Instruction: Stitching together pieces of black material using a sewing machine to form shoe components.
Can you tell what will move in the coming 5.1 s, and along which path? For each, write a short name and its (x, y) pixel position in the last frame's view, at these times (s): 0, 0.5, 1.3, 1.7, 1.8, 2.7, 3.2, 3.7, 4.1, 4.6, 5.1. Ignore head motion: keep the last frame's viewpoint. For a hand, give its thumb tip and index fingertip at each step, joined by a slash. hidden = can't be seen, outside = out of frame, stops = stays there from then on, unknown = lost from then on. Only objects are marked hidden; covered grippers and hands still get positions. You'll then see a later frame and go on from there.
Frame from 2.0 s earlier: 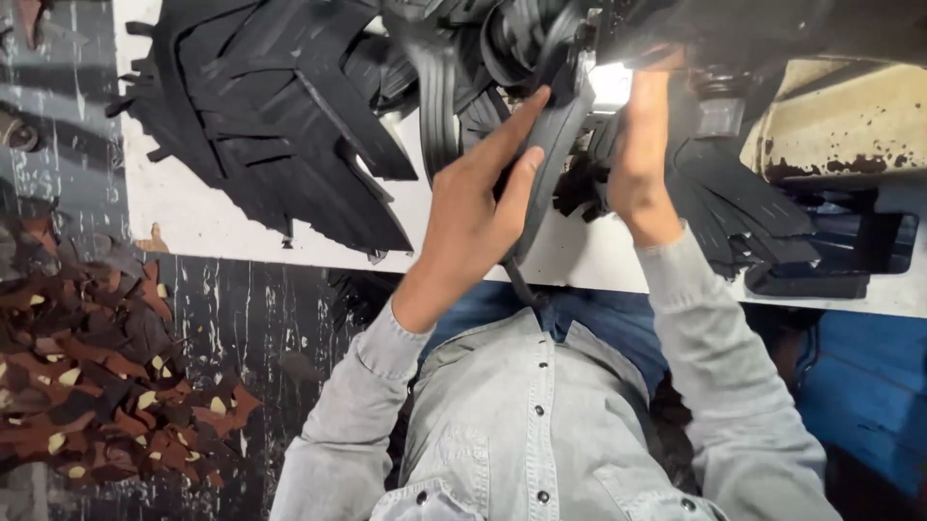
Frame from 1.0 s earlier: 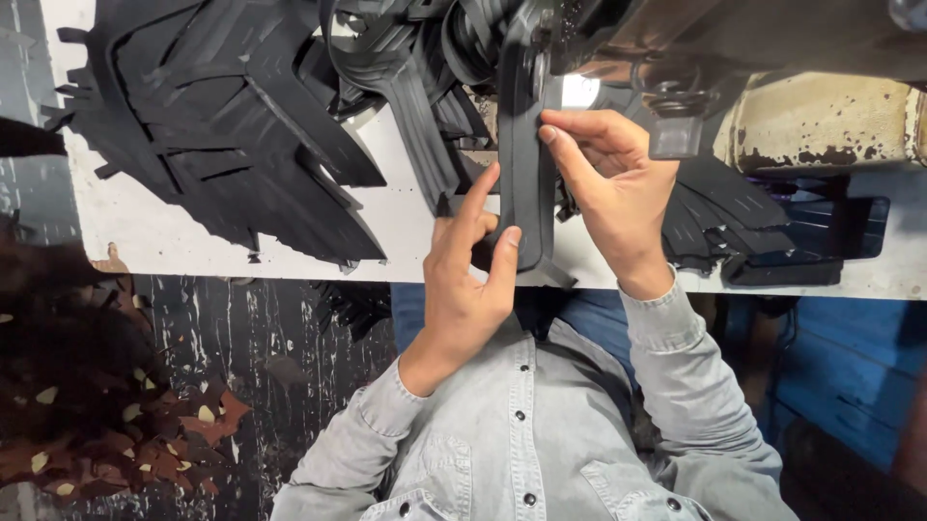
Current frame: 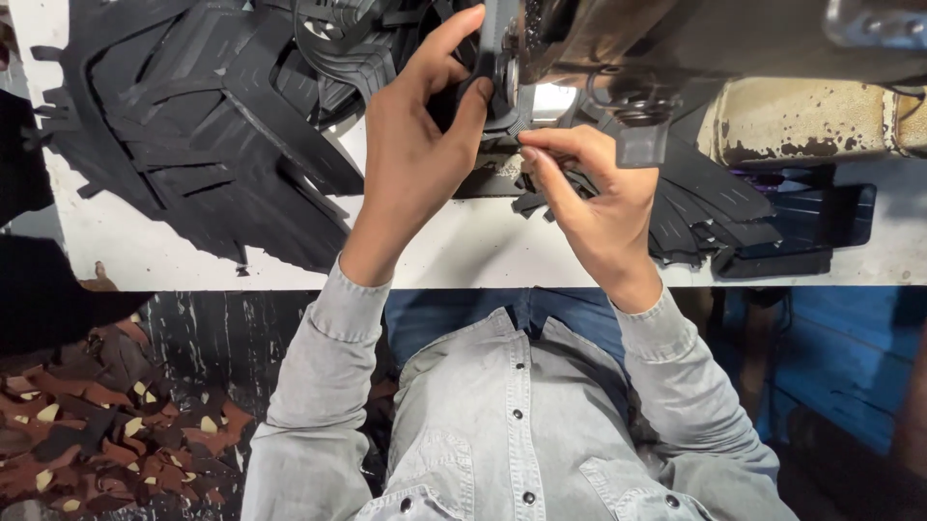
black V-shaped shoe piece: (495, 87) (499, 113) (502, 132) (501, 83) (501, 68) (480, 75) (539, 187) (523, 222) (525, 211) (530, 184) (534, 126)
left hand: (483, 88)/(474, 11) (493, 124)/(494, 88) (485, 215)/(471, 156) (484, 148)/(474, 84) (486, 129)/(478, 65) (487, 101)/(493, 68) (504, 83)/(503, 45) (507, 157)/(494, 98) (511, 178)/(496, 107) (506, 193)/(494, 132) (497, 123)/(497, 85)
right hand: (532, 153)/(530, 135) (549, 141)/(546, 123) (533, 144)/(531, 125) (535, 144)/(532, 125) (532, 146)/(529, 127) (610, 108)/(606, 89) (532, 218)/(576, 157) (534, 254)/(543, 241) (547, 235)/(554, 214) (563, 183)/(559, 155) (570, 118)/(569, 93)

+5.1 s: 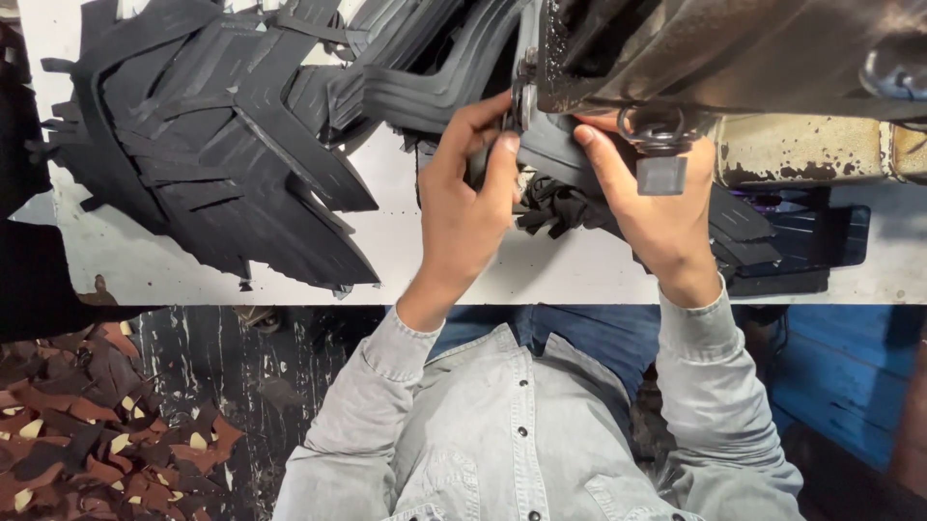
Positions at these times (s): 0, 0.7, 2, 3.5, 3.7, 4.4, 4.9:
black V-shaped shoe piece: (547, 142) (524, 143) hidden hidden hidden hidden hidden
black V-shaped shoe piece: (629, 189) (629, 189) (629, 189) (646, 203) (640, 203) (709, 187) (665, 185)
left hand: (511, 139)/(511, 102) (499, 223)/(497, 171) (399, 212)/(371, 181) (403, 222)/(375, 190) stops
right hand: (583, 135)/(582, 111) (531, 211)/(558, 144) (601, 216)/(641, 169) (622, 209)/(670, 190) (622, 213)/(664, 192) (665, 204)/(711, 168) (645, 205)/(686, 161)

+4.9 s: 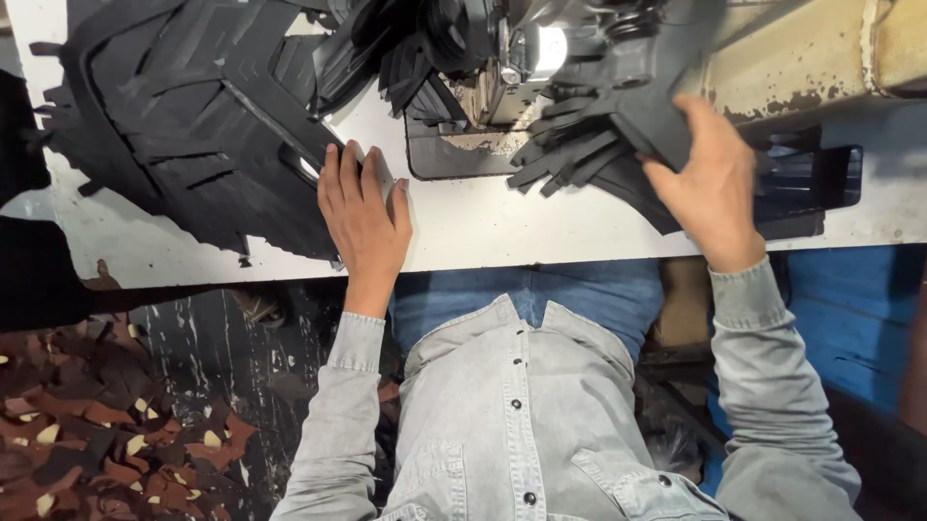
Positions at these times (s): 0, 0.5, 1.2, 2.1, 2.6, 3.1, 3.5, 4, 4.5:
black V-shaped shoe piece: (663, 123) (634, 115) (665, 137) (495, 185) (491, 193) (491, 162) (488, 110) (492, 89) (478, 72)
left hand: (400, 182)/(372, 151) (402, 180)/(373, 149) (442, 197)/(427, 169) (476, 105)/(472, 73) (474, 112)/(462, 58) (477, 172)/(456, 115) (469, 132)/(452, 102) (464, 62)/outside (460, 157)/(451, 103)
right hand: (645, 157)/(686, 106) (624, 187)/(672, 94) (636, 190)/(668, 167) (507, 253)/(509, 234) (519, 228)/(516, 212) (533, 180)/(532, 161) (534, 112)/(524, 87) (509, 127)/(515, 84) (522, 98)/(521, 74)

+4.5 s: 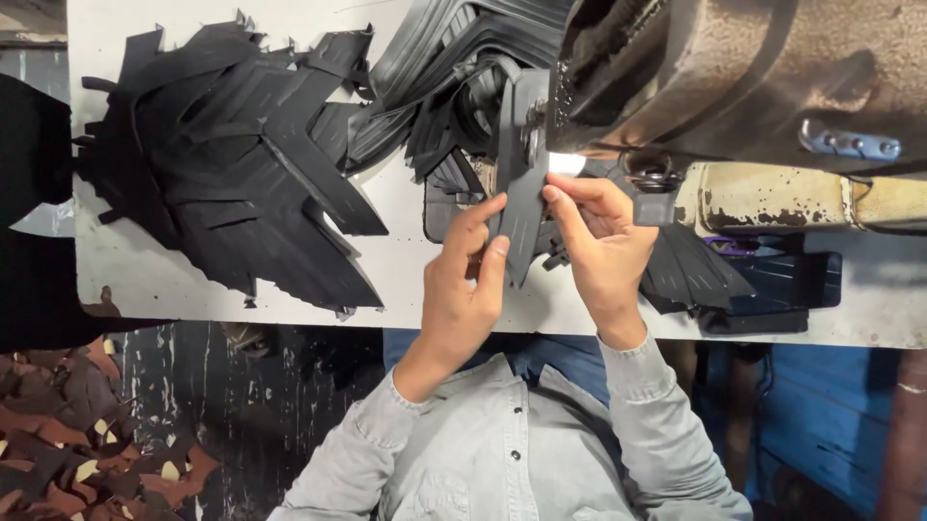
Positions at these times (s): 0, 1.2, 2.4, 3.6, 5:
black V-shaped shoe piece: (523, 174) (512, 133) (514, 247) (512, 143) (508, 170)
left hand: (501, 244)/(498, 198) (502, 141)/(496, 129) (506, 283)/(484, 217) (504, 150)/(513, 128) (497, 244)/(487, 187)
right hand: (557, 197)/(558, 178) (575, 208)/(587, 164) (538, 203)/(538, 183) (574, 204)/(598, 162) (536, 198)/(535, 181)

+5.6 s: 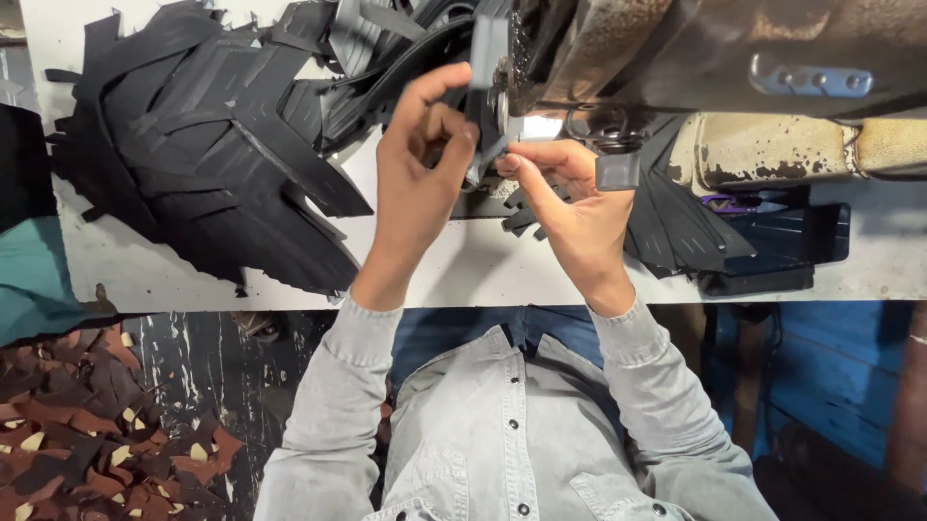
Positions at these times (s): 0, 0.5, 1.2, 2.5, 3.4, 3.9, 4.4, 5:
black V-shaped shoe piece: (490, 87) (476, 66) (511, 179) (506, 227) (525, 151) (510, 179) (506, 145) (497, 64)
black V-shaped shoe piece: (627, 212) (627, 212) (627, 212) (627, 212) (627, 212) (627, 212) (621, 194) (616, 180)
left hand: (474, 131)/(464, 77) (480, 79)/(486, 56) (489, 156)/(480, 106) (492, 191)/(478, 131) (490, 148)/(491, 117) (494, 211)/(476, 154) (481, 190)/(478, 139) (483, 98)/(492, 54)
right hand: (524, 159)/(521, 143) (582, 111)/(589, 92) (504, 197)/(540, 138) (525, 253)/(528, 235) (561, 146)/(556, 128) (530, 186)/(543, 143) (545, 171)/(547, 119) (600, 188)/(642, 144)

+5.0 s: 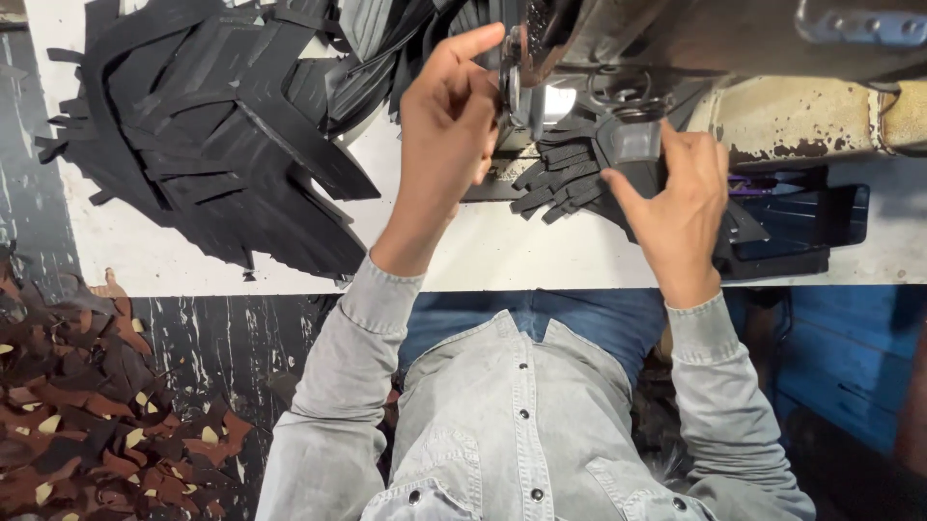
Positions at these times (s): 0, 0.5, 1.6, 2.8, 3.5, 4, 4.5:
black V-shaped shoe piece: (632, 166) (521, 224) (515, 200) (503, 148) (507, 77) (512, 40) (460, 146)
left hand: (491, 81)/(501, 33) (527, 212)/(538, 187) (503, 208)/(485, 152) (487, 200)/(479, 141) (505, 116)/(497, 71) (503, 32)/(514, 10) (458, 148)/(459, 98)
right hand: (614, 175)/(660, 127) (519, 299)/(528, 271) (559, 215)/(556, 199) (542, 147)/(543, 126) (548, 145)/(551, 127) (566, 156)/(587, 96) (554, 160)/(542, 136)

